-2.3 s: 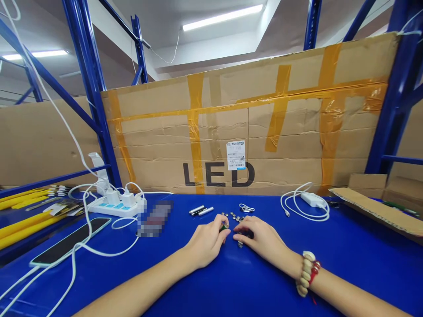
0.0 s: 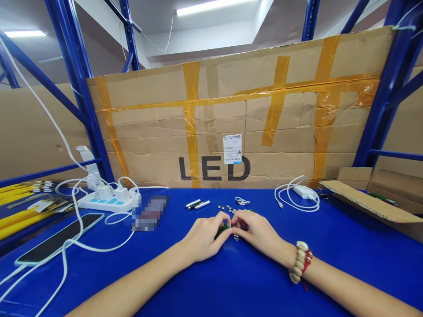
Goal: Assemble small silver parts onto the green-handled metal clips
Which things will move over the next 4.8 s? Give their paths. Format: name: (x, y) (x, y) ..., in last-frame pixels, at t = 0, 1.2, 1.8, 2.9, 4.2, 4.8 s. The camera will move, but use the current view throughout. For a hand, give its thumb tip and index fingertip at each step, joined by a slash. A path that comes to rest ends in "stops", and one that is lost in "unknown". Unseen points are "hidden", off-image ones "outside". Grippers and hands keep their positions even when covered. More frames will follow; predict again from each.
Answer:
green-handled metal clip: (224, 227) (223, 226) (222, 221) (217, 218) (219, 219) (222, 223)
left hand: (231, 230)/(229, 227) (230, 228)/(228, 224) (228, 223)/(226, 219) (224, 220)/(222, 215) (226, 223)/(224, 216) (228, 226)/(225, 219)
right hand: (228, 229)/(234, 227) (231, 226)/(230, 228) (234, 218)/(229, 218) (228, 229)/(225, 226) (229, 218)/(227, 216) (231, 218)/(231, 217)

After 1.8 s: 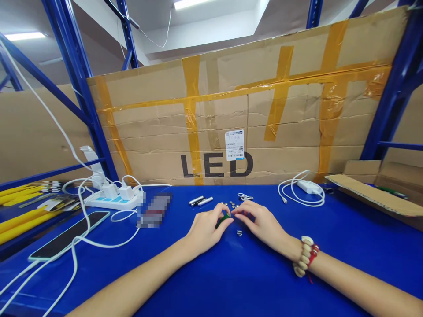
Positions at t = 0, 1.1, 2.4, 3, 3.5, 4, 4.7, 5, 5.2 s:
green-handled metal clip: (225, 217) (220, 214) (223, 215) (226, 218) (229, 222) (233, 232) (235, 239) (234, 234) (233, 232)
small silver part: hidden hidden hidden hidden (234, 220) (240, 232) (241, 243) (239, 236) (238, 234)
left hand: (231, 219)/(229, 215) (227, 216)/(226, 211) (230, 218)/(227, 212) (232, 221)/(228, 214) (234, 225)/(231, 223) (236, 233)/(233, 235) (238, 241)/(237, 243) (235, 235)/(237, 237) (235, 234)/(236, 236)
right hand: (237, 214)/(232, 214) (231, 224)/(228, 222) (233, 213)/(231, 211) (235, 213)/(234, 213) (234, 218)/(236, 219) (238, 233)/(243, 237) (237, 244)/(240, 246) (237, 237)/(239, 237) (237, 235)/(238, 236)

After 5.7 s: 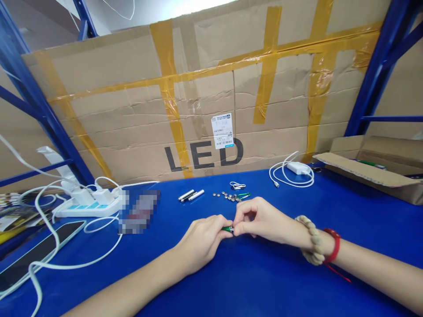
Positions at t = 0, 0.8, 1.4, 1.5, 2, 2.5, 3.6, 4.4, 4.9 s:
green-handled metal clip: (227, 229) (227, 228) (220, 217) (221, 218) (223, 222) (223, 223) stops
small silver part: (233, 229) (228, 221) (224, 215) (225, 217) (228, 222) stops
left hand: (229, 229)/(230, 232) (229, 232)/(236, 223) (221, 219)/(228, 218) (222, 219)/(230, 218) (225, 225)/(232, 228) (226, 225)/(232, 224) (227, 227)/(235, 228) (225, 225)/(232, 224) (223, 224)/(236, 217)
right hand: (230, 232)/(235, 232) (226, 231)/(239, 239) (232, 218)/(225, 211) (234, 218)/(225, 216) (233, 220)/(231, 225) (229, 221)/(231, 223) (232, 227)/(236, 230) (224, 229)/(231, 228) (226, 226)/(233, 228)

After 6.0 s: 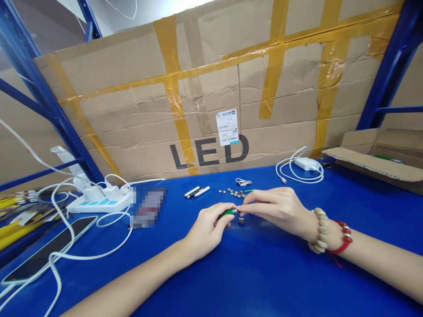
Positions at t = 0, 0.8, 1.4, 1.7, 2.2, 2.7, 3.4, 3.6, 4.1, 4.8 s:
green-handled metal clip: (229, 212) (231, 219) (230, 218) (230, 218) (234, 222) (230, 213) (232, 220) (232, 222) (232, 223) (229, 220)
small silver part: (237, 211) (239, 219) (237, 218) (237, 217) (240, 222) (237, 214) (240, 220) (240, 221) (242, 222) (238, 219)
left hand: (232, 214)/(239, 211) (235, 221)/(242, 222) (233, 221)/(239, 220) (234, 220)/(240, 217) (236, 224)/(247, 217) (232, 215)/(239, 214) (235, 222)/(242, 224) (236, 224)/(242, 224) (237, 225)/(235, 227) (234, 222)/(231, 222)
right hand: (250, 207)/(240, 209) (241, 217)/(240, 220) (235, 221)/(238, 219) (234, 219)/(238, 222) (238, 224)/(245, 227) (237, 215)/(241, 209) (246, 215)/(244, 220) (246, 217)/(246, 222) (246, 219)/(247, 223) (236, 219)/(239, 221)

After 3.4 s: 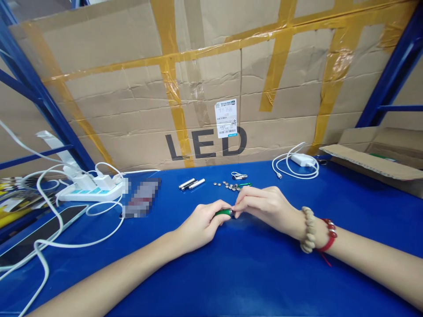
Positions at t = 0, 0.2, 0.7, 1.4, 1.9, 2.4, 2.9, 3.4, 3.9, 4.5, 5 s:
left hand: (228, 214)/(234, 216) (229, 217)/(235, 217) (230, 218)/(227, 219) (227, 215)/(224, 215) (225, 211)/(224, 212) (226, 210)/(225, 209) (228, 217)/(230, 216) (226, 209)/(232, 207) (226, 209)/(233, 211) (228, 214)/(234, 215) (227, 216)/(229, 218)
right hand: (239, 208)/(237, 212) (239, 209)/(238, 215) (239, 212)/(239, 216) (229, 212)/(232, 213) (227, 213)/(235, 215) (228, 208)/(235, 214) (229, 215)/(238, 218) (231, 209)/(232, 204) (241, 207)/(237, 209) (241, 206)/(239, 214) (234, 213)/(240, 216)

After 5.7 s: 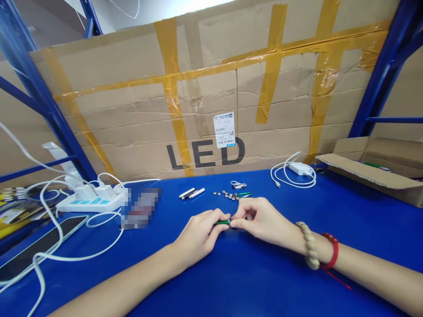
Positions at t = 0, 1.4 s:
left hand: (226, 224)/(227, 226) (227, 221)/(234, 219)

